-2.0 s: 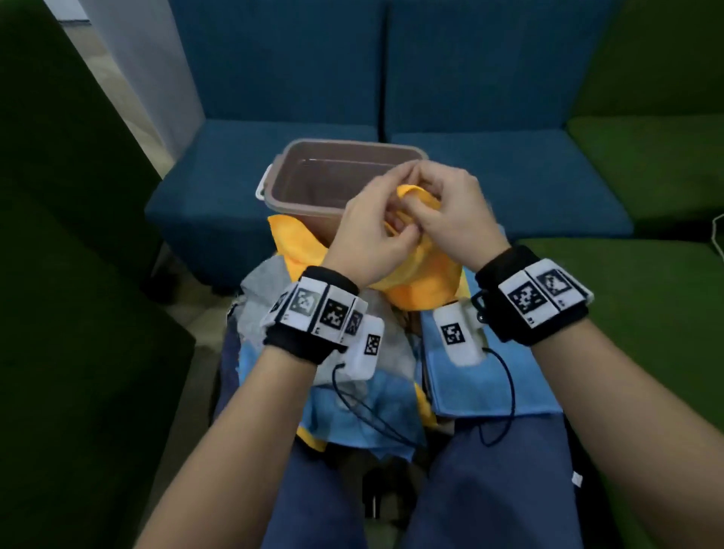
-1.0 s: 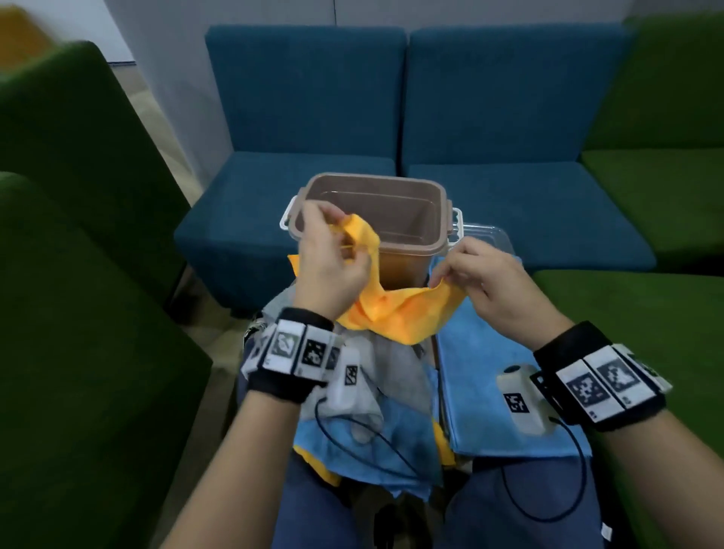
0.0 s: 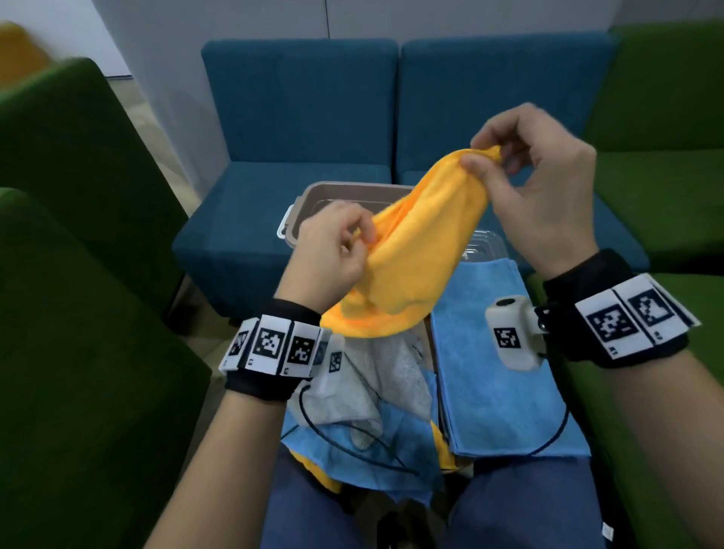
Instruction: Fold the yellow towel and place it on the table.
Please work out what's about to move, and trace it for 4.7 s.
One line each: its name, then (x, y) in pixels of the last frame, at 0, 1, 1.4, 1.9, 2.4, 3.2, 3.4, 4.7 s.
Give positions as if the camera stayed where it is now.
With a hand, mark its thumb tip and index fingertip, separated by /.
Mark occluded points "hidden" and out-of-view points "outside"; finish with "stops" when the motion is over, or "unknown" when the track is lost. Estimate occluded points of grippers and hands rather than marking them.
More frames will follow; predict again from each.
yellow towel: (409, 255) (431, 191) (407, 212) (432, 192) (472, 199) (551, 254) (532, 341) (498, 345)
left hand: (356, 246)/(374, 247) (352, 86)/(336, 86) (341, 116)/(320, 129) (328, 80)/(338, 71) (363, 102)/(398, 94) (442, 172)/(463, 135) (460, 266)/(458, 241) (449, 314)/(440, 282)
right hand: (471, 151)/(484, 148) (554, 78)/(545, 81) (519, 117)/(516, 119) (571, 68)/(553, 80) (603, 93)/(560, 92) (634, 146)/(615, 125) (534, 266)/(541, 229) (499, 318)/(518, 295)

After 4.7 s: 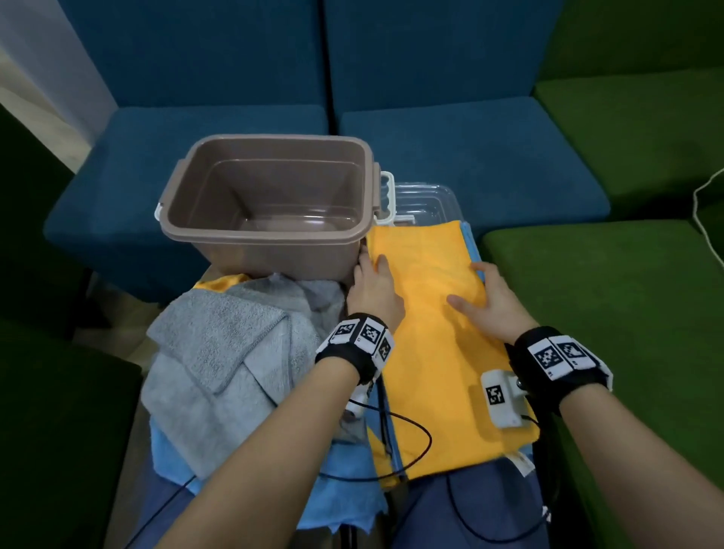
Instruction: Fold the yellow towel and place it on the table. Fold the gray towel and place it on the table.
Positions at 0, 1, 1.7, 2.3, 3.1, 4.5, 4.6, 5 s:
yellow towel: (443, 345) (440, 364) (433, 357) stops
gray towel: (232, 362) (232, 362) (232, 362) (232, 362) (232, 362) (232, 362) (232, 362) (266, 370)
left hand: (392, 296)/(381, 256) (394, 307)/(382, 276) (400, 306)/(387, 253) (440, 377)/(401, 282) (439, 379)/(401, 286) (361, 337)/(363, 336) (304, 327)/(305, 327) (276, 345)/(262, 330)
right hand: (448, 296)/(471, 265) (469, 299)/(477, 272) (454, 297)/(464, 255) (411, 293)/(411, 258) (448, 331)/(454, 293) (407, 351)/(401, 340) (356, 355)/(363, 360) (282, 414)/(303, 389)

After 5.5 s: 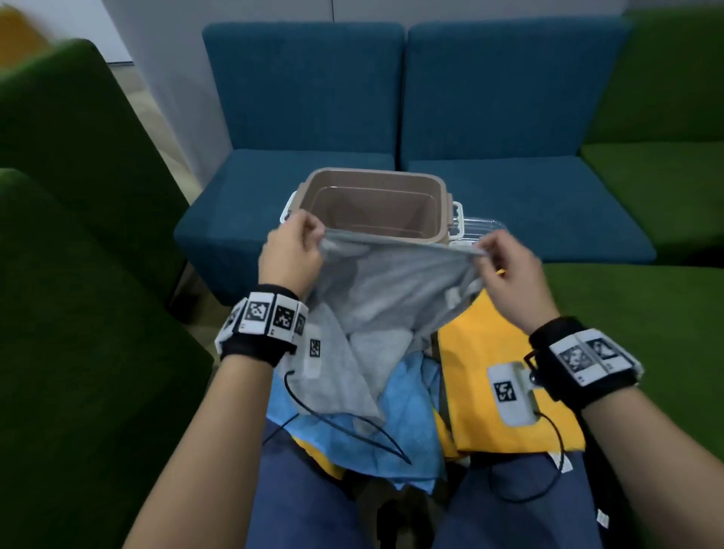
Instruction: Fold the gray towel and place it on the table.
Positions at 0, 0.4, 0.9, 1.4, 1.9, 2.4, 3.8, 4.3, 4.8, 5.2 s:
gray towel: (373, 306) (403, 276) (398, 340) (408, 313) (413, 320) (411, 322) (469, 178) (475, 237) (485, 225) (525, 269)
left hand: (316, 234)/(322, 236) (309, 159)/(306, 160) (405, 248)/(388, 248) (373, 286)/(363, 280) (356, 275)/(361, 259) (393, 292)/(397, 280) (380, 80)/(374, 74) (376, 130)/(403, 129) (420, 200)/(414, 134) (462, 200)/(474, 163)
right hand: (477, 258)/(474, 258) (567, 161)/(562, 160) (426, 259)/(419, 229) (481, 193)/(484, 197) (462, 276)/(451, 254) (390, 351)/(421, 325) (596, 74)/(632, 43) (608, 123)/(578, 123) (578, 155)/(567, 129) (614, 186)/(631, 131)

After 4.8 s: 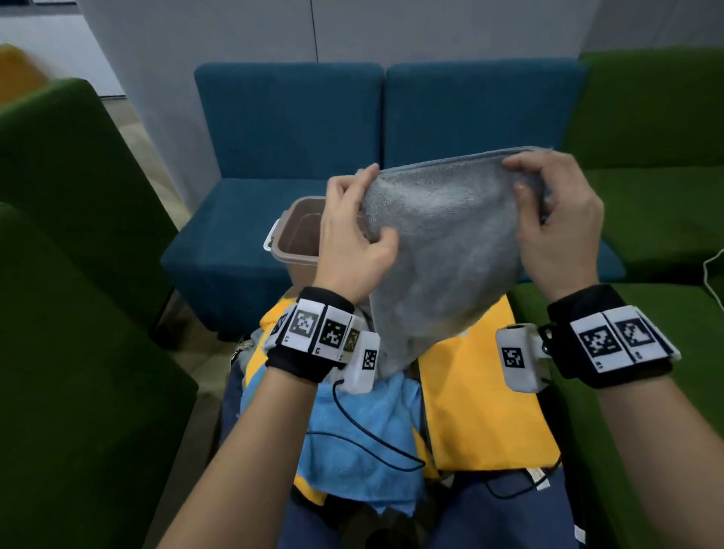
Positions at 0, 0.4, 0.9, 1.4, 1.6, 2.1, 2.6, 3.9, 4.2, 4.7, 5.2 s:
gray towel: (447, 249) (491, 291) (499, 309) (469, 361) (473, 345) (463, 353) (464, 350) (467, 365) stops
left hand: (386, 227)/(380, 169) (425, 227)/(434, 194) (457, 294)/(436, 245) (429, 328)/(422, 286) (430, 314)/(425, 270) (428, 309)/(419, 271) (432, 368)/(399, 325) (447, 430)/(439, 389) (445, 435)/(439, 387) (438, 400)/(431, 357) (452, 318)/(422, 300)
right hand: (524, 186)/(513, 164) (559, 213)/(569, 165) (585, 248)/(566, 213) (513, 311)/(500, 274) (513, 285)/(504, 258) (482, 297)/(486, 273) (493, 364)/(515, 328) (511, 406)/(505, 382) (530, 408)/(518, 389) (526, 382)/(526, 380) (492, 308)/(499, 310)

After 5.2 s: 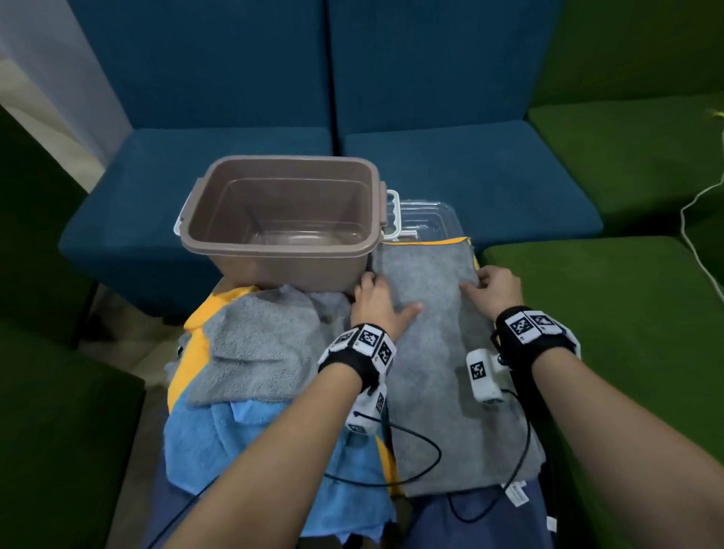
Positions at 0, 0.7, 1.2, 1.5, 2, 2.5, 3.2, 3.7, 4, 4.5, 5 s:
gray towel: (266, 345) (266, 345) (266, 345) (266, 345) (266, 345) (266, 345) (266, 345) (274, 334) (275, 331) (360, 301) (363, 260)
left hand: (419, 303)/(385, 281) (427, 328)/(403, 266) (436, 364)/(398, 281) (441, 369)/(400, 282) (440, 372)/(439, 321) (437, 481)/(414, 362) (434, 493)/(415, 361) (305, 395)/(304, 369) (322, 371)/(309, 371) (281, 302)/(315, 263) (174, 218)/(220, 166)
right hand: (464, 284)/(472, 285) (418, 295)/(411, 263) (408, 303)/(404, 270) (444, 294)/(451, 263) (447, 362)/(450, 321) (434, 421)/(434, 365) (495, 409)/(490, 374) (365, 379)/(348, 365) (344, 357)/(342, 359) (437, 230)/(428, 242) (572, 118)/(554, 138)

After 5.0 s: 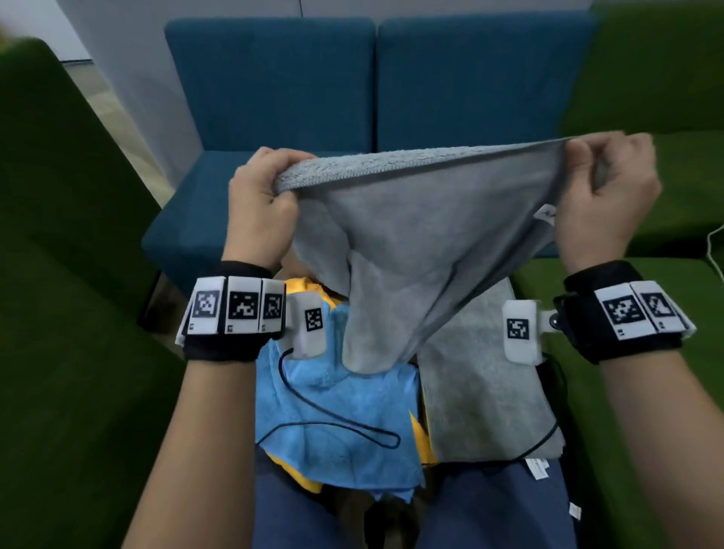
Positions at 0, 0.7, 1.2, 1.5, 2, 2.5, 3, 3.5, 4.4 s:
gray towel: (413, 243) (406, 211) (403, 291) (415, 295) (421, 284) (400, 319) (410, 319) (412, 318) (435, 272)
left hand: (282, 202)/(316, 168) (269, 101)/(268, 148) (376, 237)/(372, 247) (409, 280)/(390, 276) (337, 267)/(334, 274) (372, 296)/(375, 281) (385, 283)/(401, 287) (373, 287)/(397, 288) (396, 291)/(378, 288)
right hand: (578, 138)/(566, 154) (594, 104)/(596, 119) (452, 262)/(449, 235) (427, 247)/(424, 244) (532, 233)/(523, 228) (433, 310)/(415, 302) (449, 300)/(428, 300) (427, 328)/(423, 322) (496, 226)/(492, 221)

